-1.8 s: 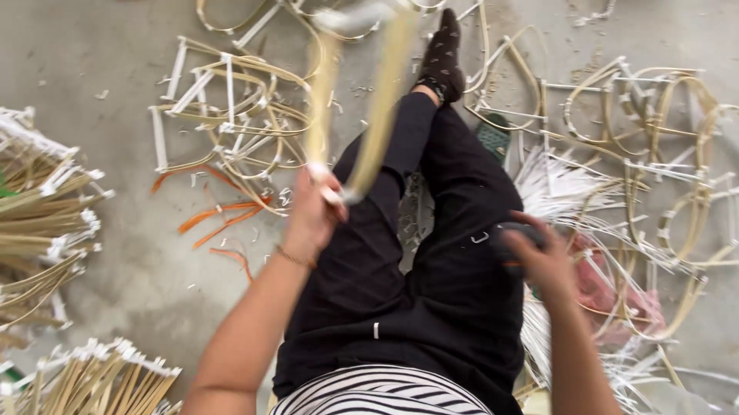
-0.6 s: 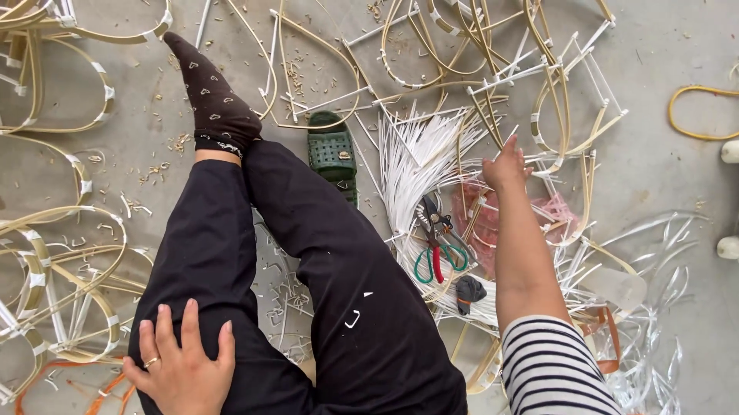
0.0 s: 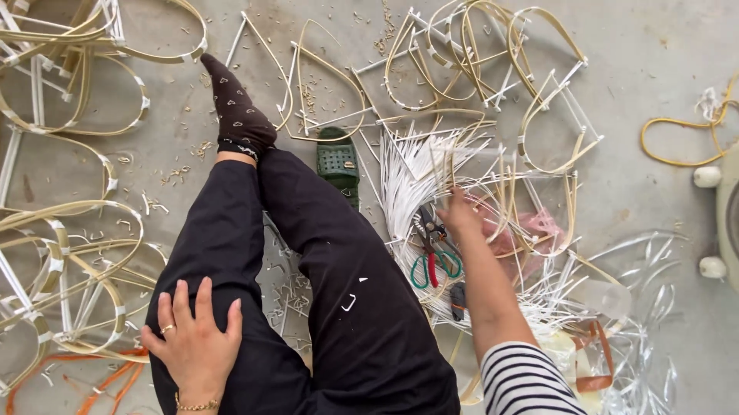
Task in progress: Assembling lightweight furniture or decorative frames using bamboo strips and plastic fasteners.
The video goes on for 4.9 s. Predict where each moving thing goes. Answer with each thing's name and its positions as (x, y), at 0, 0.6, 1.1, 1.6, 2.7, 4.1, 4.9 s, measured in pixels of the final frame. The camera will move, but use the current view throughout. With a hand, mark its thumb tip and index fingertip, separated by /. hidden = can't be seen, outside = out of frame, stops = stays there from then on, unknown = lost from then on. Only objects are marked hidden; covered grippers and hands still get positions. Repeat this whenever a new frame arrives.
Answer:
green-handled scissors: (433, 258) (433, 258) (433, 258) (458, 241) (359, 411) outside outside
U-shaped bamboo frame with white crossbar: (473, 196) (428, 198) (297, 275) (261, 320) (265, 414) outside (203, 371)
left hand: (234, 301)/(205, 281) (373, 339)/(361, 301) (291, 333)/(301, 315) (261, 320)/(278, 286) (261, 353)/(292, 317) (248, 371)/(282, 342) (248, 363)/(286, 314)
right hand: (438, 210)/(452, 189) (517, 192)/(493, 181) (464, 226)/(461, 226) (440, 262)/(461, 236) outside/(359, 404) outside outside

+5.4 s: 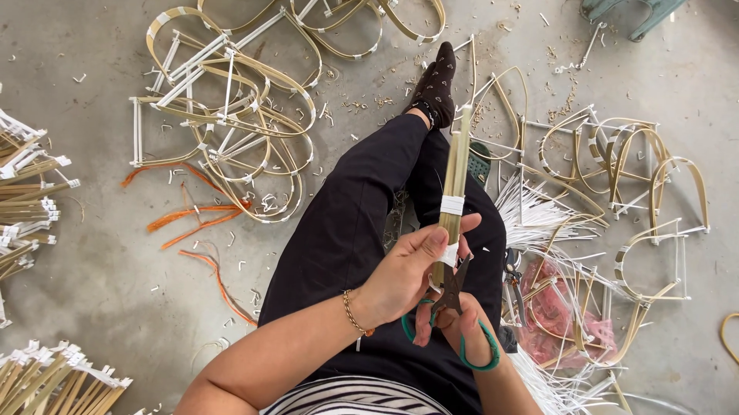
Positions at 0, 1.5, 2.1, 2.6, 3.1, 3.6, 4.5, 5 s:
green-handled scissors: (450, 307) (459, 303) (462, 307) (517, 316) (505, 319) (494, 322) stops
U-shaped bamboo frame with white crossbar: (455, 190) (426, 173) (433, 169) (456, 180) (486, 206) (410, 200) (369, 242) (382, 235)
U-shaped bamboo frame with white crossbar: hidden (440, 162) (450, 157) (457, 162) (485, 193) (557, 231) (485, 88) (485, 88)
left hand: (439, 230)/(470, 240) (442, 281)/(456, 262) (441, 275)/(457, 247) (358, 175)/(381, 190) (413, 208)/(427, 221) (341, 205)/(343, 187) (326, 197)/(330, 191) (322, 213)/(330, 192)
right hand: (479, 313)/(421, 315) (489, 307)/(436, 321) (495, 307)/(437, 315) (507, 312)/(529, 312) (497, 248)/(500, 228) (561, 262)/(557, 258) (484, 268)/(480, 270) (502, 217)/(520, 209)

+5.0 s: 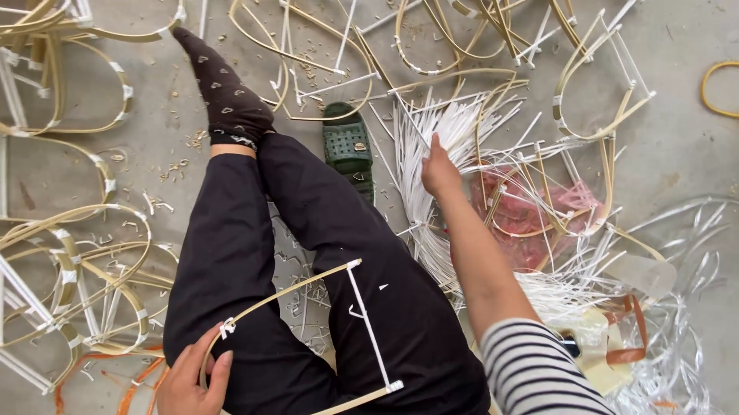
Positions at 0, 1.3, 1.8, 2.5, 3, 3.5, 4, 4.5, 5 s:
U-shaped bamboo frame with white crossbar: (294, 346) (296, 341) (287, 329) (332, 236) (329, 64) stops
U-shaped bamboo frame with white crossbar: (436, 32) (436, 32) (436, 32) (489, 57) (547, 148) (388, 127) (210, 370) (191, 345) (193, 339)
thin bamboo frame with white crossbar: hidden hidden hidden hidden hidden (507, 236) (439, 151) (431, 124) (431, 124)
left hand: (228, 357)/(220, 328) (217, 346)/(214, 328) (218, 352)/(213, 333) (269, 281)/(259, 258) (447, 290)/(436, 237) (466, 206)/(462, 179) (246, 397)/(237, 391) (244, 371)/(233, 369) (245, 355)/(233, 355)
right hand: (424, 159)/(437, 134) (464, 162)/(473, 157) (418, 113)/(424, 91) (549, 76)/(528, 69) (620, 213)/(589, 200) (570, 252)/(603, 217) (420, 219)/(428, 217) (358, 125)/(362, 94) (436, 254)/(433, 279)

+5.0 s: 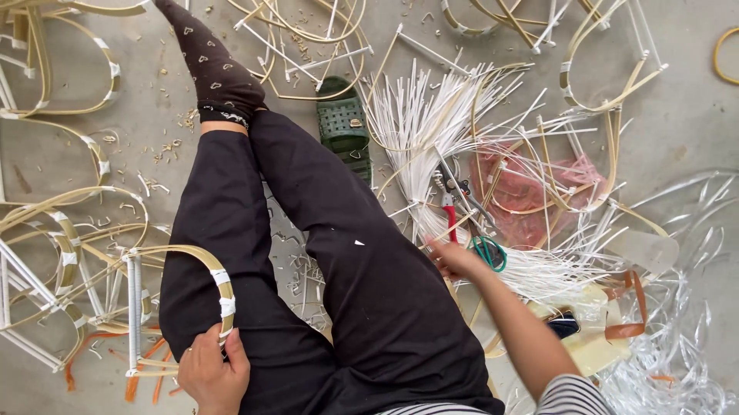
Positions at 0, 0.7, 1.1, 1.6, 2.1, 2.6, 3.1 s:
green-handled scissors: (484, 244) (484, 244) (484, 244) (486, 257) (522, 272) outside outside
U-shaped bamboo frame with white crossbar: (181, 309) (191, 316) (194, 314) (88, 293) (250, 241) (283, 248) (301, 267)
left hand: (233, 327)/(222, 327) (241, 329)/(233, 327) (246, 329)/(235, 322) outside/(29, 390) (145, 282)/(202, 245) (191, 330)/(229, 292) (189, 361)/(235, 328)
right hand: (429, 236)/(427, 261) (437, 157)/(440, 175) (477, 243)/(492, 224) (482, 269)/(497, 246) (512, 273)/(532, 253) outside/(334, 378) outside/(343, 410)

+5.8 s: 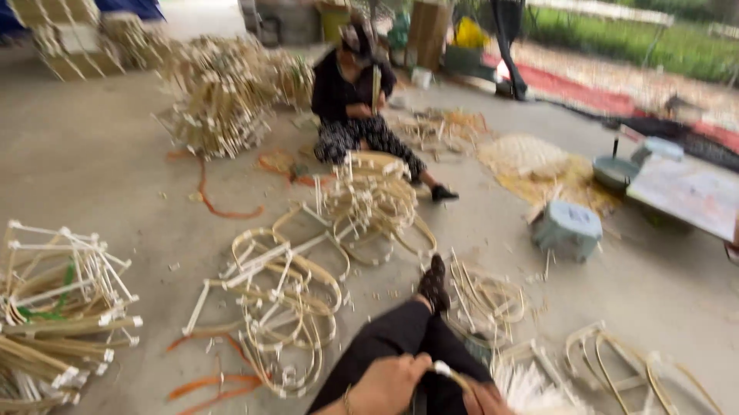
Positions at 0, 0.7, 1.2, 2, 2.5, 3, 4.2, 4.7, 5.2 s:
U-shaped bamboo frame with white crossbar: (445, 386) outside outside (433, 408) (437, 400) (466, 393) outside outside outside
left hand: (416, 378)/(423, 369) (407, 391)/(406, 394) (428, 398)/(426, 400) (428, 345)/(429, 343) (438, 347)/(429, 341) (472, 396)/(474, 387) outside outside (381, 404)/outside
right hand: (467, 399)/(465, 379) (455, 398)/(469, 408) (450, 403)/(463, 410) outside outside/(500, 403) outside/(481, 410) outside outside outside

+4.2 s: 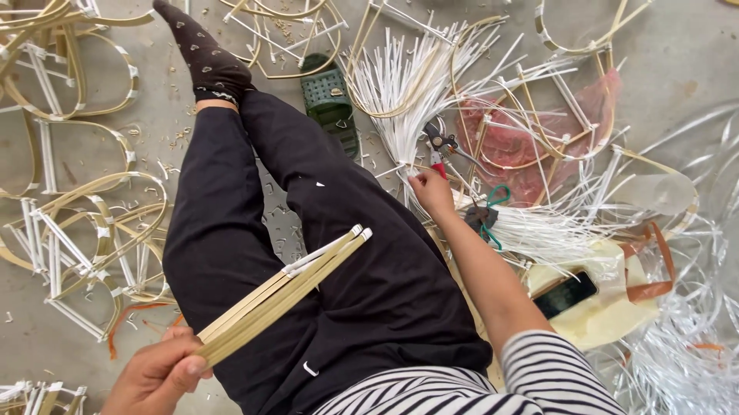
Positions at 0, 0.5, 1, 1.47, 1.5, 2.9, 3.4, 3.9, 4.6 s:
green-handled scissors: (488, 212) (488, 212) (488, 212) (488, 212) (488, 212) (497, 226) (428, 237) (292, 260) (255, 241)
U-shaped bamboo frame with white crossbar: (277, 294) (263, 302) (258, 278) hidden hidden (65, 292) (157, 248) (162, 253) (194, 230)
white plastic strip: hidden hidden hidden hidden hidden (88, 311) (196, 234) (223, 245) (203, 221)
left hand: (201, 359)/(204, 373) (199, 337)/(209, 321) (170, 349)/(187, 353) unknown
right hand: (410, 181)/(416, 182) (449, 102)/(449, 104) (435, 167)/(436, 145) (410, 203)/(409, 199) (409, 201)/(412, 194) (492, 249)/(488, 197) (502, 226)/(514, 200) (297, 254)/(287, 232) (259, 239)/(255, 227)

